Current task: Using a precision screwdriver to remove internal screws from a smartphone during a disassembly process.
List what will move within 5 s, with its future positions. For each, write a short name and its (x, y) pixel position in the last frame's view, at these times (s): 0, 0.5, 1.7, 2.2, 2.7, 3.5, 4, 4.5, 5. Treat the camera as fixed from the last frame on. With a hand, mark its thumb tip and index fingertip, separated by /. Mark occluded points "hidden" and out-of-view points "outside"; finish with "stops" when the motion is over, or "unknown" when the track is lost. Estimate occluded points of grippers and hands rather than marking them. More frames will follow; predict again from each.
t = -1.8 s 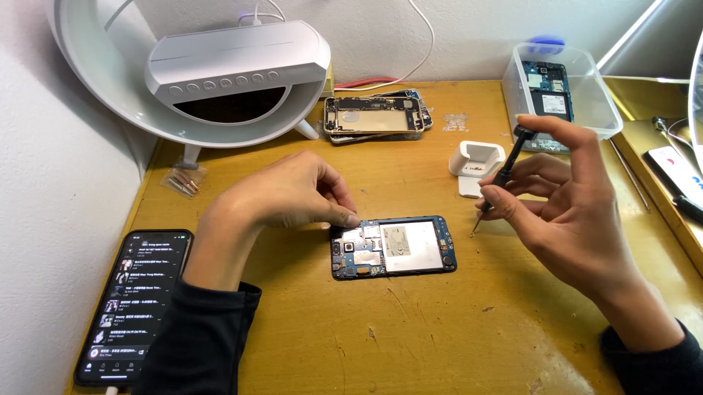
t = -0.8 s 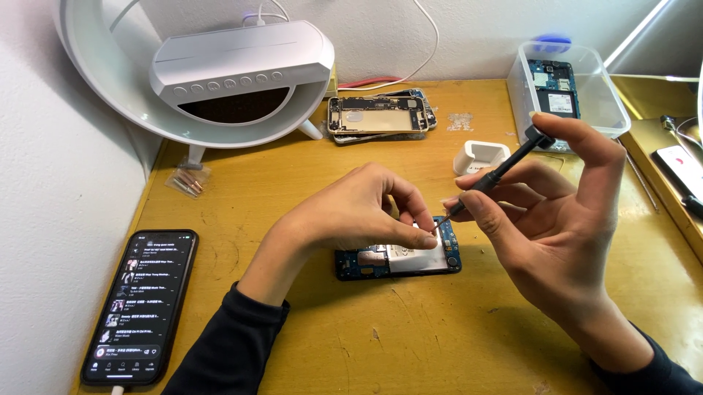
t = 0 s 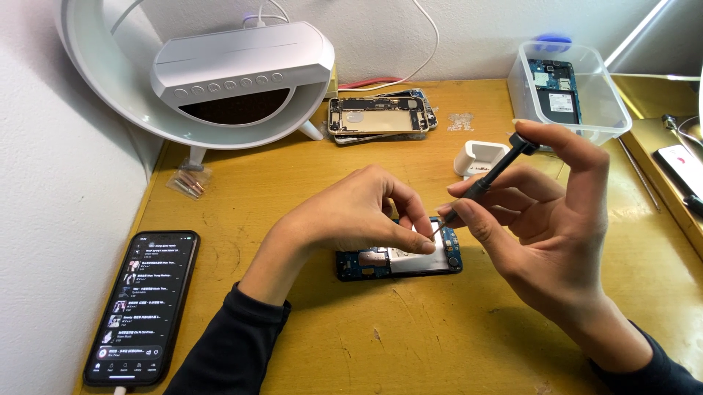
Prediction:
black precision screwdriver: (481, 184) (438, 195) (365, 217) (358, 214) (346, 207) (340, 207) (342, 211) (352, 216) (335, 213)
left hand: (431, 252)/(428, 244) (380, 230)/(384, 209) (342, 220)/(359, 220) (343, 216)/(348, 213) (358, 231)/(344, 210) (349, 221)/(374, 216) (344, 220)/(365, 220) (346, 220)/(355, 220) (343, 218)/(355, 218)
right hand: (455, 211)/(522, 136) (409, 225)/(476, 149) (349, 247)/(380, 187) (357, 236)/(371, 189) (338, 223)/(357, 195) (349, 217)/(345, 195) (334, 222)/(355, 207) (327, 236)/(349, 202) (335, 225)/(329, 202)

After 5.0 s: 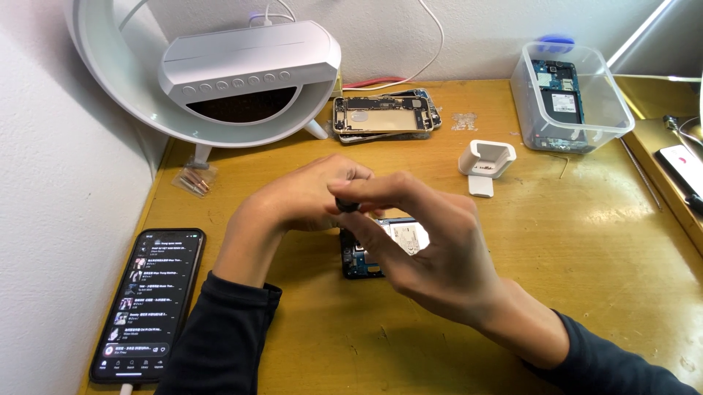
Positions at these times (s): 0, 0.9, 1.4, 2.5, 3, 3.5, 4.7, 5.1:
black precision screwdriver: (347, 207) (358, 206) (356, 205) (497, 189) (496, 191) (487, 167) (480, 174) (480, 172)
left hand: (350, 214)/(362, 215) (366, 234)/(372, 216) (347, 217)/(358, 215) (384, 240)/(374, 219) (384, 240)/(375, 219) (437, 253)/(441, 239) (446, 253)/(439, 247) (442, 243)/(436, 238)
right hand: (346, 220)/(341, 196) (343, 217)/(356, 191) (344, 222)/(350, 190) (492, 170)/(490, 132) (489, 174)/(485, 140) (490, 146)/(503, 107) (482, 154)/(495, 112) (481, 159)/(505, 114)

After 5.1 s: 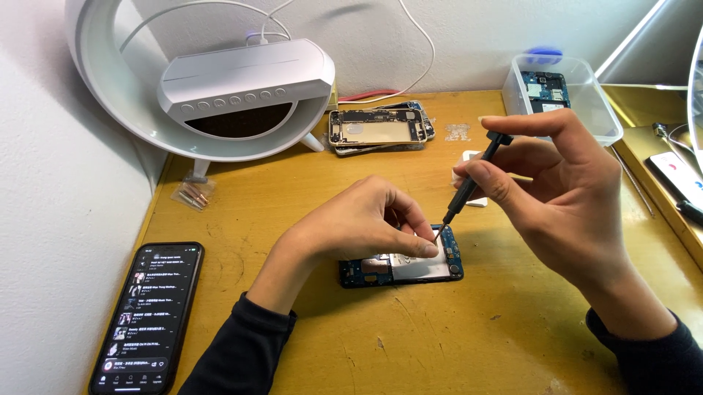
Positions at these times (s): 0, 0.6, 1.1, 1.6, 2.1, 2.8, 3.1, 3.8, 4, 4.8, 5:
black precision screwdriver: (468, 185) (481, 171) (477, 172) (472, 174) (464, 180) (370, 241) (369, 243) (369, 242) (369, 241) (336, 250) (335, 244)
left hand: (434, 255)/(429, 249) (439, 242)/(433, 241) (439, 244)/(433, 243) (439, 246)/(433, 245) (398, 231)/(392, 216) (345, 228)/(356, 238) (356, 228)/(351, 225) (352, 230)/(352, 225) (355, 228)/(352, 224) (361, 223)/(358, 224) (371, 233)/(362, 227)
right hand: (468, 172)/(489, 129) (463, 187)/(511, 119) (459, 190)/(502, 124) (455, 192)/(496, 122) (449, 191)/(496, 121) (353, 262)/(382, 205) (352, 264)/(374, 209) (354, 266)/(377, 207) (351, 263)/(376, 206) (323, 266)/(322, 235) (324, 254)/(321, 235)

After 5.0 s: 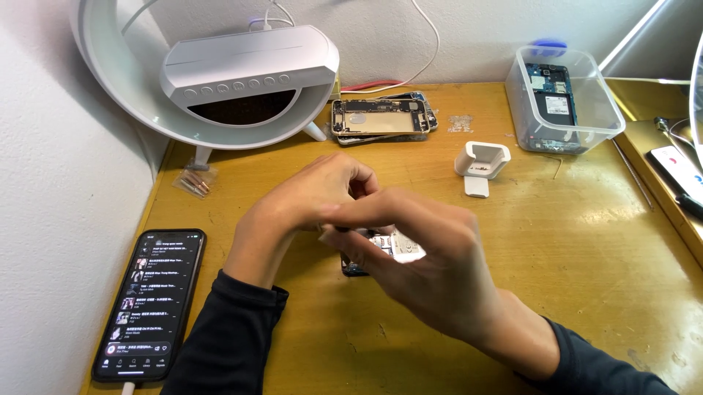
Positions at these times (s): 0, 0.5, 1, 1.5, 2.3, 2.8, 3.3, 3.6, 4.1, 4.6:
black precision screwdriver: (343, 228) (338, 215) (336, 230) (378, 223) (361, 222) (350, 223) (348, 225) (346, 247) (519, 171) (507, 176)
left hand: (374, 221)/(366, 216) (374, 220)/(350, 205) (364, 205)/(369, 207) (364, 220)/(369, 209) (364, 217)/(371, 208) (386, 230)/(366, 206) (378, 227)/(375, 210) (370, 220)/(376, 209) (393, 231)/(377, 211) (396, 229)/(382, 209)
right hand: (332, 238)/(329, 219) (343, 228)/(327, 201) (347, 245)/(319, 215) (346, 252)/(368, 200) (351, 233)/(364, 208) (351, 243)/(356, 210) (346, 242)/(361, 217) (349, 268)/(325, 222) (498, 197)/(539, 121) (487, 200)/(527, 127)

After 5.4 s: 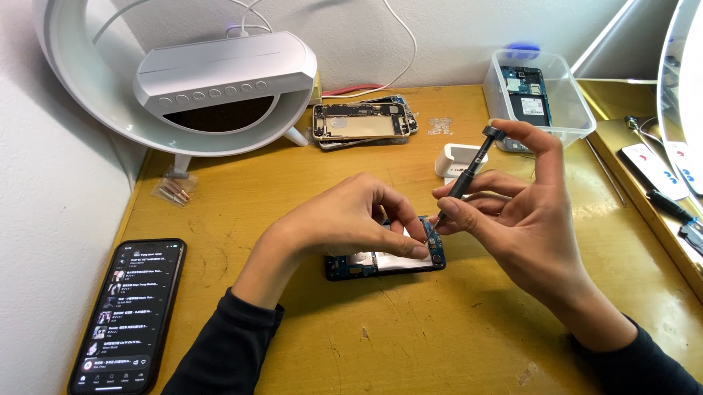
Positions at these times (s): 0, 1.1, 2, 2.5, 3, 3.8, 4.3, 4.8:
black precision screwdriver: (464, 181) (470, 177) (470, 178) (470, 177) (469, 178) (469, 180) (436, 198) (399, 226)
left hand: (427, 257)/(425, 250) (425, 234)/(417, 244) (422, 237)/(421, 243) (422, 237)/(419, 243) (423, 240)/(422, 244) (420, 235)/(425, 238) (388, 193)/(393, 187) (357, 221)/(339, 207)
right hand: (442, 210)/(489, 135) (447, 201)/(502, 127) (445, 203)/(506, 126) (447, 203)/(506, 129) (445, 203)/(506, 131) (442, 207)/(511, 129) (402, 236)/(477, 151) (380, 257)/(426, 188)

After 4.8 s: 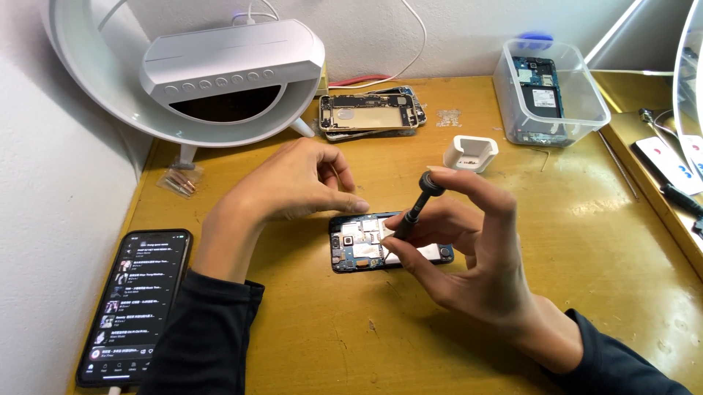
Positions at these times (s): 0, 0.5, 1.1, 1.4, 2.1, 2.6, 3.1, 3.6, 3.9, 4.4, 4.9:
black precision screwdriver: (410, 217) (407, 219) (403, 220) (403, 220) (397, 227) (394, 226) (397, 235) (387, 232) (398, 227) stops
left hand: (366, 212)/(347, 199) (371, 224)/(345, 201) (369, 225)/(344, 201) (369, 224)/(343, 203) (369, 225)/(342, 201) (371, 224)/(343, 202) (368, 226)/(341, 201) (366, 196)/(348, 195) (363, 180)/(345, 188) stops
right hand: (390, 249)/(439, 178) (385, 250)/(434, 177) (384, 251)/(426, 181) (384, 251)/(425, 179) (408, 228)/(423, 198) (393, 219)/(420, 197) (388, 223)/(402, 190) (385, 226)/(379, 183) (408, 212)/(395, 180) (403, 217)/(415, 185) (403, 228)/(401, 186)

